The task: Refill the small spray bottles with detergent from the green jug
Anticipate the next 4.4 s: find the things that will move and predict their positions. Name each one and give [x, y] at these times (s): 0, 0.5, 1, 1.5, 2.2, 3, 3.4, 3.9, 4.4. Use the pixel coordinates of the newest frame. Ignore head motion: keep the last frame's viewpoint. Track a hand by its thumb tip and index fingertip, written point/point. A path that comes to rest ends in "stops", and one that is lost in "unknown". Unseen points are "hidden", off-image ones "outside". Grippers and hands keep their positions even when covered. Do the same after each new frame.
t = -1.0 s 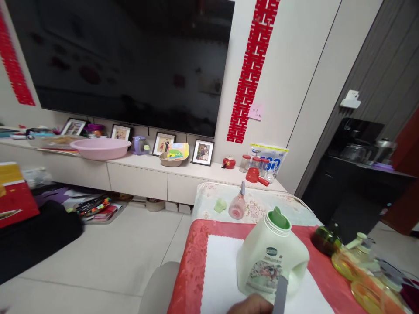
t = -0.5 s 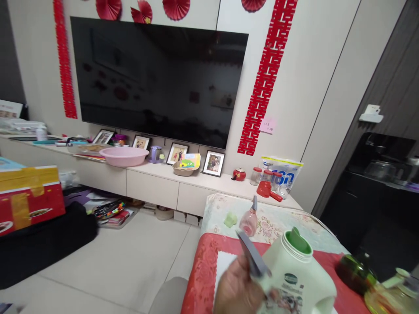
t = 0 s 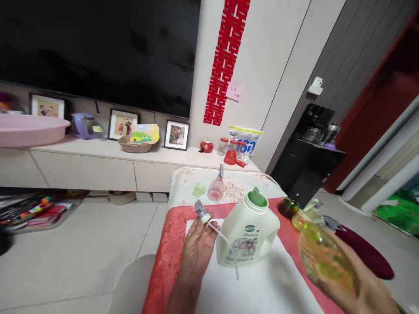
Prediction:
ribbed yellow spray bottle: hidden [295, 202] [281, 197] [282, 190] [291, 179] outside [260, 304] [231, 274] [230, 267]
left hand: [203, 217]/[202, 214] [201, 218]/[202, 215] [203, 219]/[203, 219] [203, 219]/[204, 218] [204, 220]/[205, 217] [200, 221]/[202, 215] [201, 221]/[201, 216] [207, 231]/[211, 222] [209, 229]/[215, 223]

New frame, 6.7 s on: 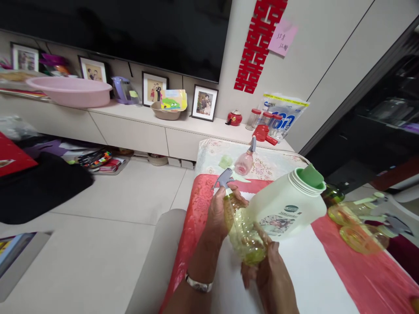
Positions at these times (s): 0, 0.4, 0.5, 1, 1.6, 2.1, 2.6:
ribbed yellow spray bottle: [245, 231] [248, 234] [245, 232] [246, 237] [246, 274] [265, 199] [271, 172]
gray and white spray head: [225, 180] [227, 179] [227, 179] [230, 182] [248, 208] [276, 172] [290, 154]
left hand: [227, 185]/[232, 189] [227, 187]/[235, 190] [228, 188]/[235, 190] [228, 189]/[236, 192] [240, 218]/[249, 215] [220, 189]/[225, 184] [227, 190]/[228, 186]
right hand: [272, 237]/[252, 228] [264, 246]/[240, 239] [266, 240]/[235, 246] [265, 253]/[241, 241] [247, 295]/[248, 228] unknown

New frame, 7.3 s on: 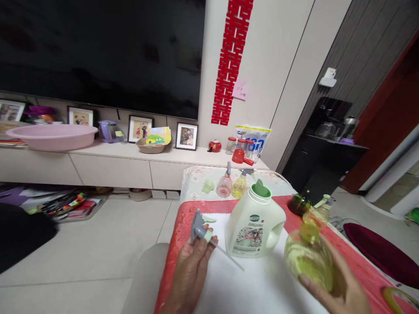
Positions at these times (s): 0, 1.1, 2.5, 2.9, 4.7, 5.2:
smooth yellow spray bottle: [309, 259] hidden [285, 299] [266, 296] [237, 302] [233, 297]
gray and green spray head: [202, 230] [210, 240] [204, 237] [210, 240] [207, 250] [204, 245]
left hand: [207, 234]/[204, 230] [216, 247]/[214, 233] [211, 244]/[209, 238] [215, 248]/[215, 240] [207, 260]/[218, 257] [202, 257]/[212, 252]

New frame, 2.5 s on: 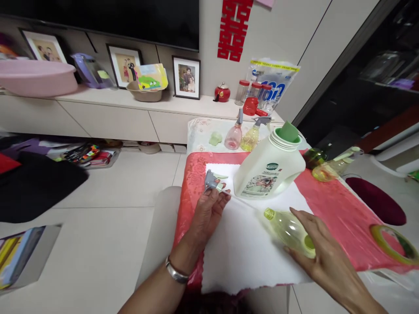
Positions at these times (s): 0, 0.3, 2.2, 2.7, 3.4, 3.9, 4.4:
smooth yellow spray bottle: [289, 231] [271, 228] [247, 233] [243, 229] [247, 235] [242, 230] [243, 233]
gray and green spray head: [213, 182] [219, 185] [217, 193] [214, 189] [215, 187] [212, 185] [216, 188]
left hand: [221, 188]/[218, 184] [225, 192]/[224, 185] [218, 201]/[228, 199] [212, 199]/[222, 195] [217, 197]/[225, 194] [213, 194]/[220, 192] [216, 195]/[226, 194]
right hand: [290, 242]/[293, 210] [271, 238]/[275, 208] unknown

